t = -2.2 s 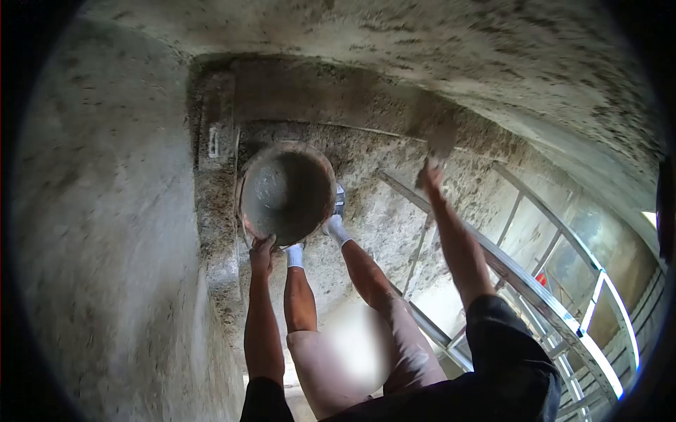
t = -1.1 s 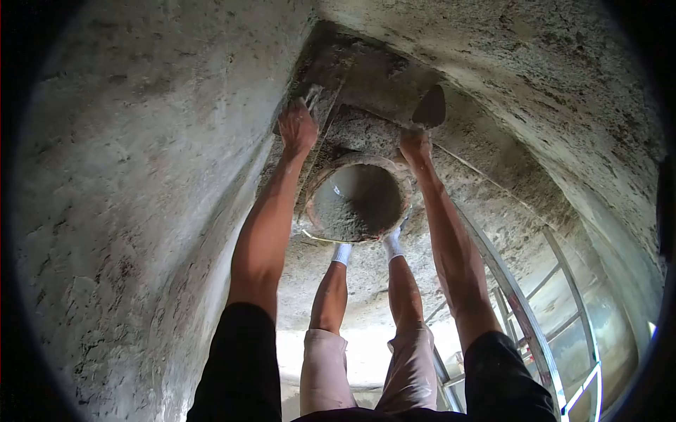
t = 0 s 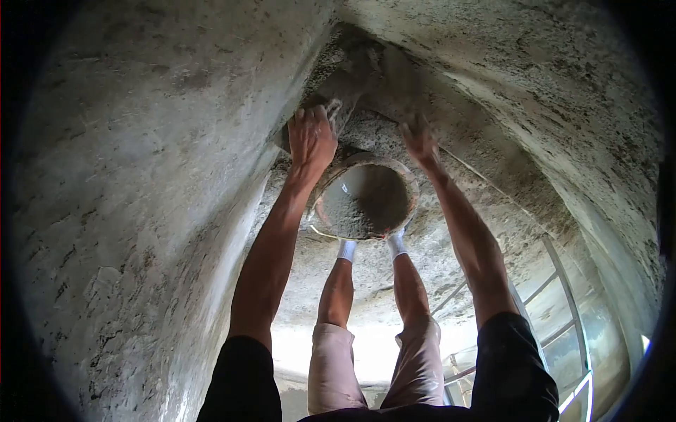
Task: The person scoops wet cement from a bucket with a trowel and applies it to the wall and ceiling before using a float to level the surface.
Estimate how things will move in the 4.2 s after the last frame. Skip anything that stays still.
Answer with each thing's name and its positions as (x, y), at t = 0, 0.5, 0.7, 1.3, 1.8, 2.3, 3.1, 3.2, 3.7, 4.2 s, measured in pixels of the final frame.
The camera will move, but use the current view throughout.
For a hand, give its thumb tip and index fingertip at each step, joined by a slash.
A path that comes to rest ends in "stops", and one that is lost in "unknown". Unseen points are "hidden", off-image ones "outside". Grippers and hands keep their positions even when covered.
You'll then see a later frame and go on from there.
pointed metal trowel: (401, 93) (397, 91) (374, 98) (320, 87) (364, 95) (404, 191) (346, 77) (359, 66) (324, 147) (339, 112)
rectangular plastering float: (327, 109) (297, 195) (290, 210) (289, 240) (283, 277) (277, 281) (276, 269) (276, 271) stops
left hand: (328, 125)/(320, 115) (306, 220)/(290, 207) (298, 236)/(283, 223) (294, 276)/(273, 266) (289, 303)/(269, 295) (281, 306)/(263, 301) (280, 299)/(260, 294) (280, 301)/(260, 295) (281, 303)/(262, 299) (281, 304)/(264, 300)
right hand: (403, 124)/(414, 112) (385, 118)/(393, 119) (364, 111)/(372, 112) (323, 98)/(325, 99) (365, 159)/(369, 144) (395, 222)/(407, 204) (340, 111)/(347, 107) (352, 117)/(359, 110) (348, 146)/(362, 144) (368, 106)/(375, 108)

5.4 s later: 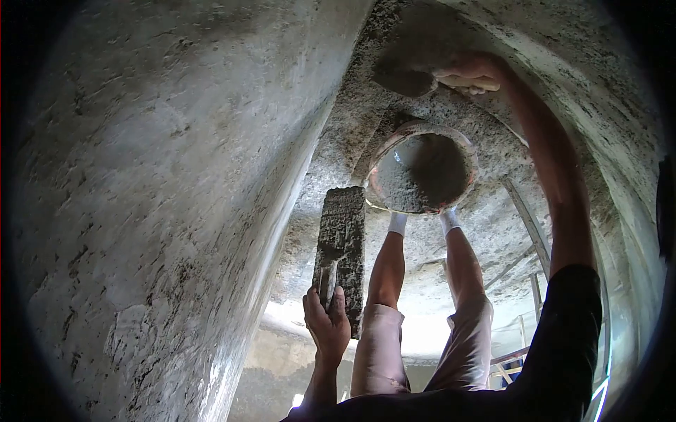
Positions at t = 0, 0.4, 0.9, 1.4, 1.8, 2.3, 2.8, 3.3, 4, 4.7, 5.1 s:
pointed metal trowel: (407, 80) (407, 67) (419, 39) (419, 32) (410, 51) (411, 30) (430, 23) (440, 109) (428, 42) (411, 30) (392, 30)
rectangular plastering float: (338, 260) (343, 258) (345, 257) (352, 257) (357, 253) (361, 250) (370, 253) (363, 264) (361, 259) stops
left hand: (338, 291)/(322, 286) (340, 290)/(325, 285) (346, 289)/(327, 285) (354, 288)/(332, 282) (355, 287)/(338, 281) (361, 282)/(342, 277) (369, 287)/(351, 282) (363, 297)/(344, 291) (359, 291)/(343, 287) (355, 285)/(341, 281) (354, 292)/(341, 289)
right hand: (438, 68)/(452, 76) (444, 57)/(452, 72) (454, 46)/(463, 60) (454, 39)/(461, 54) (445, 57)/(450, 55) (436, 41)/(447, 40) (457, 59)/(459, 52) (475, 145)/(479, 120) (457, 57)/(460, 65) (431, 40)/(434, 30) (413, 73)/(403, 58)

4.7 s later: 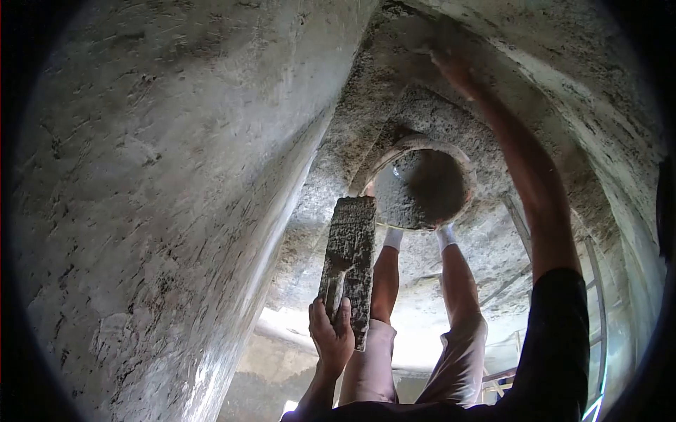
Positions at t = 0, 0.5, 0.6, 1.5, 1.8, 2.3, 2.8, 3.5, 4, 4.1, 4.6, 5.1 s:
round cement bucket: (419, 185) (419, 185) (419, 185) (419, 185) (419, 185) (423, 185) (438, 187) hidden hidden hidden hidden hidden
pointed metal trowel: (412, 42) (394, 42) (398, 38) (458, 189) (477, 206) (485, 217) (488, 234) hidden hidden hidden hidden hidden
rectangular plastering float: (346, 270) (346, 274) (344, 278) (330, 260) (387, 109) (402, 75) (402, 75) hidden hidden hidden hidden hidden
left hand: (343, 301)/(329, 296) (342, 308)/(329, 303) (340, 310)/(327, 305) (336, 297)/(308, 282) (392, 129)/(370, 117) (392, 170)/(375, 171) (427, 200)/(416, 196) unknown
right hand: (432, 53)/(436, 43) (413, 87)/(404, 71) (423, 90)/(415, 68) (453, 240)/(470, 227) (456, 256)/(471, 243) (465, 265)/(476, 255) (471, 284)/(485, 269) unknown

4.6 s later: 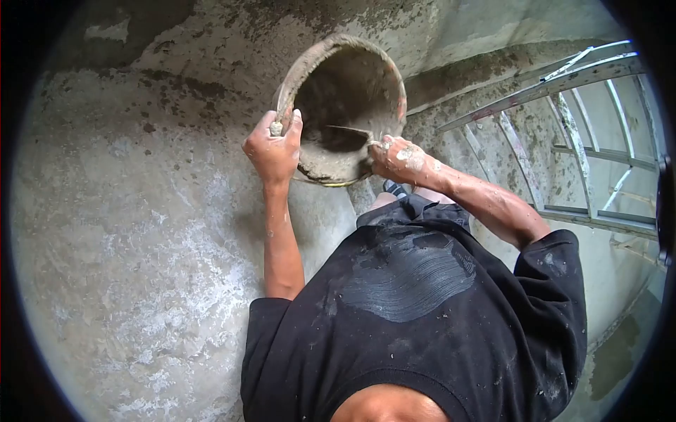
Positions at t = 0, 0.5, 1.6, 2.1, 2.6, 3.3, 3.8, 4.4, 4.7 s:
round cement bucket: (341, 111) (372, 117) (395, 104) (392, 99) (387, 87) (371, 83) (379, 103) (373, 127) (371, 129)
pointed metal trowel: (344, 136) (370, 128) (385, 114) (385, 107) (355, 106) (366, 117) (372, 124) (375, 129) (387, 120)
left hand: (296, 113)/(285, 119) (341, 111)/(330, 113) (358, 100)/(347, 108) (356, 97)/(346, 103) (339, 89)/(327, 90) (323, 91)/(312, 97) (342, 103)/(331, 114) (337, 124)/(325, 137) (342, 126)/(332, 139)
right hand: (377, 166)/(380, 156) (396, 160)/(400, 151) (423, 140)/(424, 127) (413, 128)/(410, 133) (390, 138)/(388, 126) (406, 133)/(404, 125) (400, 150)/(403, 137) (404, 146)/(407, 138) (409, 136)/(411, 124)

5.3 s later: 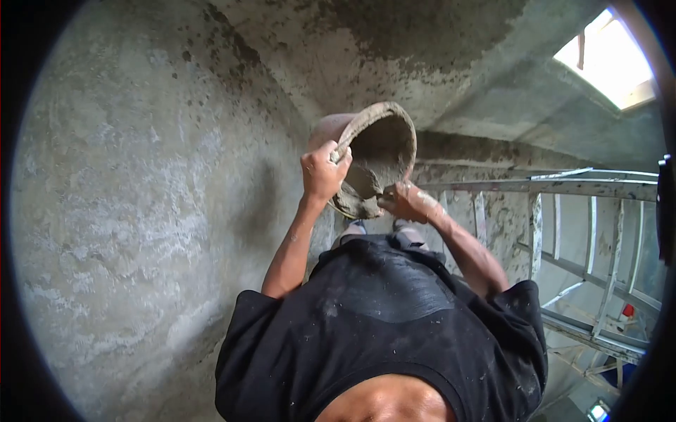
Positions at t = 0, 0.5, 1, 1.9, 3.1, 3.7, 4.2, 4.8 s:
round cement bucket: (365, 159) (391, 176) (365, 194) (292, 222) (304, 195) (335, 172) (334, 210) (334, 232)
pointed metal trowel: (365, 185) (384, 194) (376, 199) outside (317, 202) (348, 186) (367, 190) (377, 187)
left hand: (350, 150)/(336, 158) (350, 167)/(338, 189) (328, 185)/(320, 200) (265, 216)/(264, 226) (287, 185)/(275, 191) (305, 164)/(296, 184) (299, 226)/(301, 236) (310, 243)/(302, 249)
right hand: (381, 206)/(395, 198) (427, 208)/(424, 221) (409, 231)/(406, 238) outside (333, 225)/(334, 220) (387, 204)/(386, 192) (401, 150)/(388, 152) (417, 197)/(410, 183)

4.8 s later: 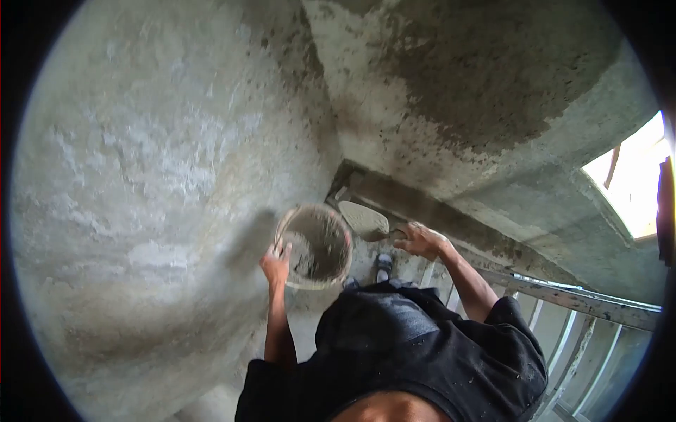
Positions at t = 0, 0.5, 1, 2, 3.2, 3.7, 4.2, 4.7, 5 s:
round cement bucket: (314, 246) (324, 235) (315, 232) (313, 268) (322, 242) (310, 229) (312, 249) (317, 249) (312, 258)
pointed metal trowel: (365, 222) (330, 234) (329, 248) (367, 206) (322, 253) (323, 240) (335, 244) (337, 261) (440, 36)
left hand: (289, 244)/(281, 247) (300, 229)/(289, 236) (280, 224)/(270, 237) (278, 263)/(276, 273) (301, 240)/(291, 246) (268, 222)/(262, 239) (284, 239)/(281, 254) (283, 247)/(278, 249) (279, 254)/(276, 255)
right hand: (395, 244)/(396, 232) (358, 258)/(354, 250) (376, 274)/(371, 251) (444, 180)/(417, 181) (360, 273)/(351, 267) (363, 269)/(359, 252) (369, 269)/(371, 255) (374, 267)/(366, 255) (477, 70)/(460, 76)

